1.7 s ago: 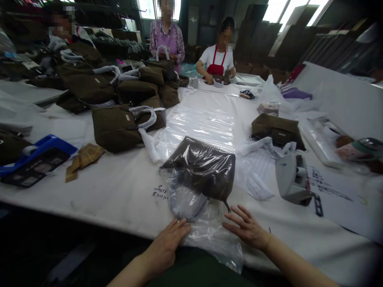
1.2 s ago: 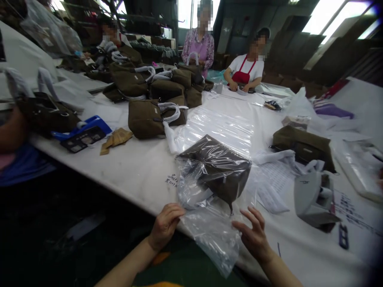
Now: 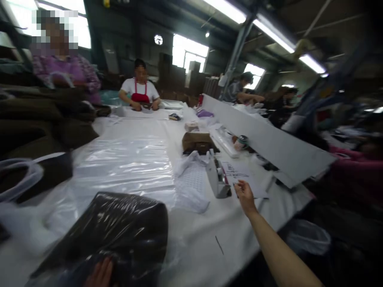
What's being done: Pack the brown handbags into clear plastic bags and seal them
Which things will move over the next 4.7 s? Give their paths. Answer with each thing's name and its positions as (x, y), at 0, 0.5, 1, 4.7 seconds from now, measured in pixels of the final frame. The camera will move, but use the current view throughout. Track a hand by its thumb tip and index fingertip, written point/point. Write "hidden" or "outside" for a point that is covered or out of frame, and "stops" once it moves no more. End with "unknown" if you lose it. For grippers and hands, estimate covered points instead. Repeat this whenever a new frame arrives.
right hand: (233, 186)/(234, 183) (225, 178)/(227, 176) (221, 198)/(230, 202) (120, 271)/(120, 273)

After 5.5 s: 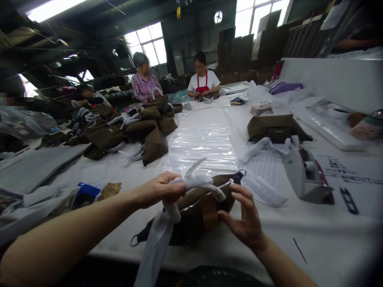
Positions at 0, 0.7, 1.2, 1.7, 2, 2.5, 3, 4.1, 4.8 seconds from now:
brown handbag with white-wrapped handles: (194, 214) (211, 232) (213, 232) (208, 236) (206, 238) (206, 255) stops
left hand: (188, 184)/(181, 194) (167, 210)/(174, 194) (154, 222)/(164, 193) unknown
right hand: (225, 207)/(232, 193) (202, 233)/(204, 221) (220, 185)/(220, 191) (219, 184)/(216, 185) (232, 204)/(227, 199) (222, 218)/(232, 223) (244, 217)/(229, 217) (234, 213)/(221, 199) (229, 199)/(229, 198)

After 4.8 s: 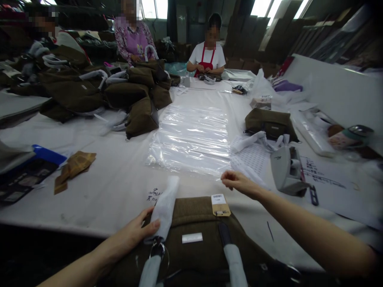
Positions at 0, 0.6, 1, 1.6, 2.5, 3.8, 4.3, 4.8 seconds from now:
brown handbag with white-wrapped handles: (196, 239) (191, 236) (189, 237) (191, 175) (193, 199) (193, 197) (188, 197) (190, 191)
left hand: (161, 216)/(160, 208) (159, 213)/(157, 210) (161, 213)/(161, 208) (167, 198)/(155, 165) (172, 246)/(181, 230) (178, 226)/(176, 200) (171, 196)/(164, 175) (182, 191)/(181, 171)
right hand: (222, 186)/(221, 184) (220, 205)/(219, 207) (251, 193)/(250, 198) (215, 177)/(219, 155) (212, 191)/(220, 171) (210, 192)/(202, 184) (200, 188)/(191, 176) (191, 186)/(184, 170)

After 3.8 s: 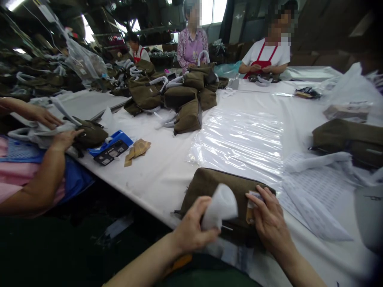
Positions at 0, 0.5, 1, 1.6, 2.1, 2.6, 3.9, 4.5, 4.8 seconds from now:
brown handbag with white-wrapped handles: (230, 204) (226, 202) (225, 197) (228, 201) (228, 201) (228, 201) (228, 201) (224, 204) (221, 200)
clear plastic bag: (238, 147) (238, 147) (238, 147) (239, 144) (238, 146) (236, 147) (232, 173) (229, 174) (228, 173)
left hand: (218, 227)/(219, 201) (214, 196)/(210, 174) (220, 194)/(223, 174) (211, 150)/(210, 149) (218, 151)/(217, 149) (218, 144)/(211, 142) (186, 185)/(184, 176) (179, 193)/(186, 186) (190, 193)/(190, 184)
right hand: (256, 207)/(247, 195) (244, 198)/(236, 183) (230, 192)/(226, 174) (256, 167)/(255, 165) (249, 162)/(253, 158) (260, 166)/(263, 164) unknown

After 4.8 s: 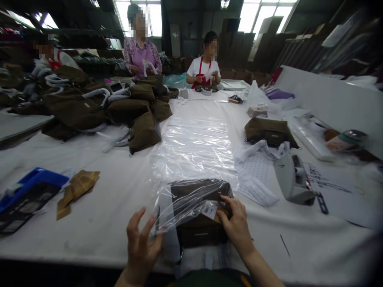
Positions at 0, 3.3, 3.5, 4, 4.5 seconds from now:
brown handbag with white-wrapped handles: (196, 212) (194, 219) (197, 221) (197, 207) (192, 200)
right hand: (221, 210)/(221, 199) (228, 207)/(215, 197) (216, 202)/(209, 199) (212, 192)/(221, 192) (224, 172)/(218, 178)

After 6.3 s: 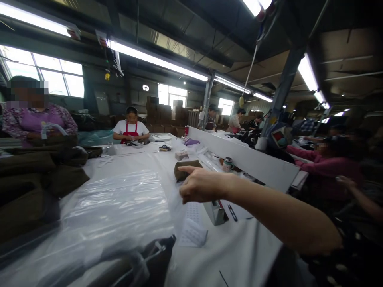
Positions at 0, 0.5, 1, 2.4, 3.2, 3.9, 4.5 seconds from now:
brown handbag with white-wrapped handles: (123, 267) (130, 271) outside (123, 278) stops
clear plastic bag: (123, 243) (130, 247) outside outside outside outside outside
white sticker label sheet: hidden hidden hidden hidden hidden (205, 233) (202, 220)
right hand: (184, 204)/(189, 202) (208, 206)/(192, 184) (182, 208)/(179, 207) outside outside (206, 229)/(211, 222) (207, 229)/(208, 229)

